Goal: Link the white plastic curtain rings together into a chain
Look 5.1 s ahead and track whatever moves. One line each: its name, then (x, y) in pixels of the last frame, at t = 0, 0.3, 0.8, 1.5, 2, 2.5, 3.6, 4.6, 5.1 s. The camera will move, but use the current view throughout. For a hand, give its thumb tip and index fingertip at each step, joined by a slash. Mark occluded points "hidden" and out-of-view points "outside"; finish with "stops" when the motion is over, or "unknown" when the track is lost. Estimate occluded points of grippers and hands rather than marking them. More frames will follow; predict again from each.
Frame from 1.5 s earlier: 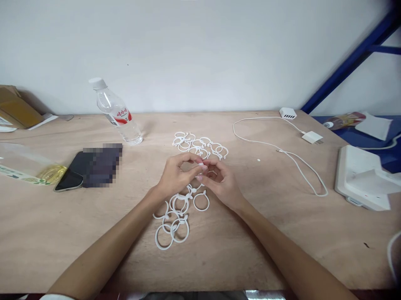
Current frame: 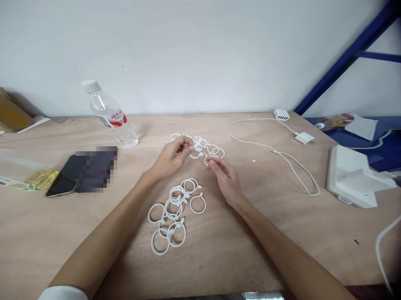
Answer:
white plastic curtain ring: (196, 151) (201, 155) (207, 161) (208, 160) (204, 159) (192, 167) (192, 173) (195, 178) hidden
white plastic curtain ring: hidden hidden hidden hidden hidden (210, 160) (211, 161) (200, 160) (195, 163)
left hand: (194, 149)/(195, 151) (196, 163)/(198, 166) (200, 163)/(201, 147) (197, 163)/(199, 163) (183, 159)/(185, 143) (197, 176)/(190, 160) (195, 182)/(199, 166) (135, 149)/(121, 142) (201, 169)/(202, 167)
right hand: (210, 161)/(205, 161) (211, 159)/(203, 161) (209, 161)/(206, 169) (214, 159)/(212, 168) (209, 162)/(205, 166) (198, 172)/(190, 174) (209, 166)/(206, 163) (206, 167)/(203, 168) (200, 173)/(194, 172)

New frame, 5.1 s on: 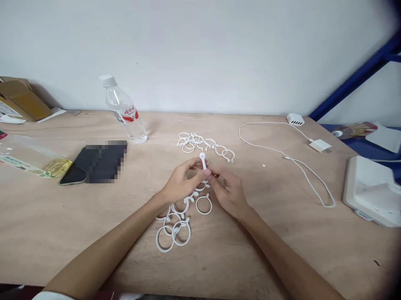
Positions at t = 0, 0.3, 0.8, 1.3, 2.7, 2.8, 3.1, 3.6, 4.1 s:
white plastic curtain ring: (204, 163) (207, 173) (210, 179) (203, 173) hidden hidden hidden hidden hidden
white plastic curtain ring: (188, 148) (188, 148) (188, 148) (189, 155) (204, 176) (205, 177) hidden hidden hidden
white plastic curtain ring: (229, 155) (229, 155) (229, 155) (229, 155) (229, 155) (229, 155) (229, 155) (208, 174) (209, 173)
left hand: (210, 170)/(211, 167) (211, 180)/(212, 175) (214, 188)/(211, 178) (192, 160)/(191, 161) (201, 178)/(211, 173) (203, 178)/(213, 176) (205, 173)/(214, 173) (213, 177)/(216, 164) (215, 177)/(214, 169)
right hand: (208, 174)/(202, 172) (216, 165)/(209, 162) (211, 167)/(206, 174) (207, 173)/(201, 171) (227, 163)/(233, 159) (227, 163)/(232, 160) (233, 162)/(230, 163) (218, 169)/(210, 169) (214, 165)/(208, 165)

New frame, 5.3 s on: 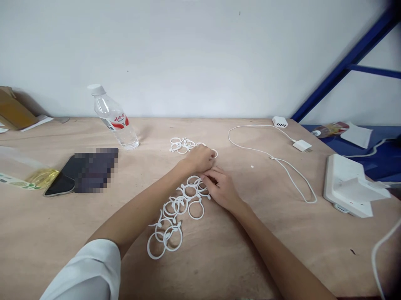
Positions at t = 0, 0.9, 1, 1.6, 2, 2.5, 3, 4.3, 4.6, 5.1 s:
white plastic curtain ring: (212, 154) (206, 172) (205, 172) (199, 175) (192, 171) hidden hidden hidden hidden hidden
white plastic curtain ring: hidden hidden hidden (189, 148) (191, 149) (208, 163) (205, 169) hidden hidden hidden
white plastic curtain ring: (201, 147) (201, 147) (201, 147) (201, 147) (201, 147) (201, 147) (201, 147) (205, 163) (206, 169) (206, 172)
left hand: (212, 158)/(213, 160) (211, 182)/(206, 173) (210, 180)/(205, 173) (201, 177)/(203, 170) (191, 154)/(195, 152) (205, 164)/(208, 164) (212, 171)/(209, 163) (209, 162)/(206, 163) (211, 170)/(206, 166) (212, 174)/(206, 180)
right hand: (203, 175)/(200, 181) (210, 164)/(209, 165) (209, 164)/(208, 165) (205, 169)/(202, 168) (201, 175)/(197, 173) (210, 163)/(209, 158) (211, 164)/(205, 167) (213, 161)/(211, 158) (212, 163)/(206, 167) (214, 162)/(209, 170)

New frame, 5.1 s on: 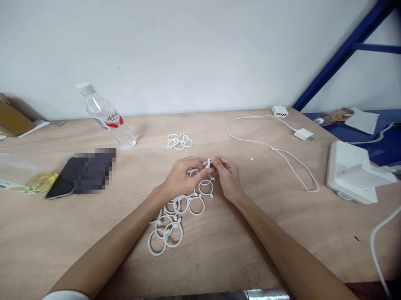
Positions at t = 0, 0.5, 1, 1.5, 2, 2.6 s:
white plastic curtain ring: (204, 167) (204, 167) (189, 166) stops
left hand: (210, 169)/(204, 175) (208, 171)/(203, 175) (185, 152)/(183, 151) (168, 147)/(170, 146) (164, 146)/(169, 146) (167, 154)/(174, 155)
right hand: (212, 156)/(207, 164) (210, 159)/(207, 165) (198, 170)/(195, 174) (199, 169)/(194, 168) stops

